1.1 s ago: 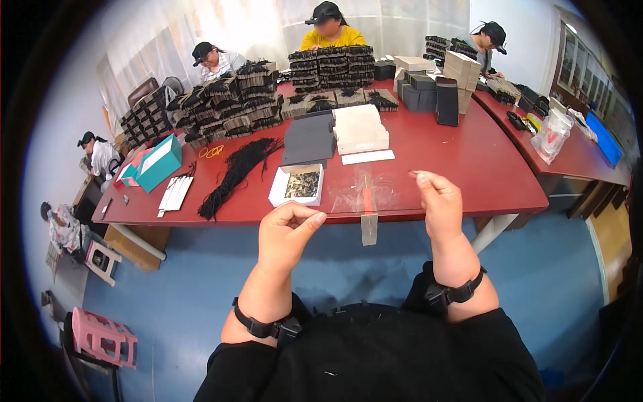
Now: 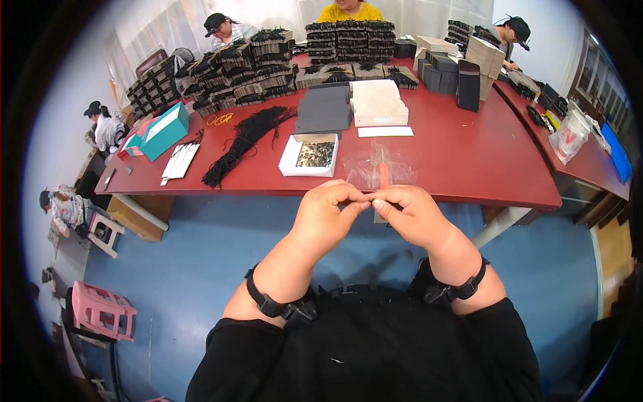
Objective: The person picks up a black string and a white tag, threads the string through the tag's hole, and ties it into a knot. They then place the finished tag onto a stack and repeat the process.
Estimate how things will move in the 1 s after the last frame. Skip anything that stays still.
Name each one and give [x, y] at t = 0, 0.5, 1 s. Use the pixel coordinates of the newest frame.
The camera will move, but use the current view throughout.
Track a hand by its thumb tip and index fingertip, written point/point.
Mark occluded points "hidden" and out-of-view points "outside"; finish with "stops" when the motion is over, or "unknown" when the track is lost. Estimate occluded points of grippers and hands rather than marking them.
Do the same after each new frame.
thin black string: [369, 198] [386, 225] [374, 198]
left hand: [363, 206]/[363, 202] [357, 208]/[353, 201] [359, 211]/[353, 181]

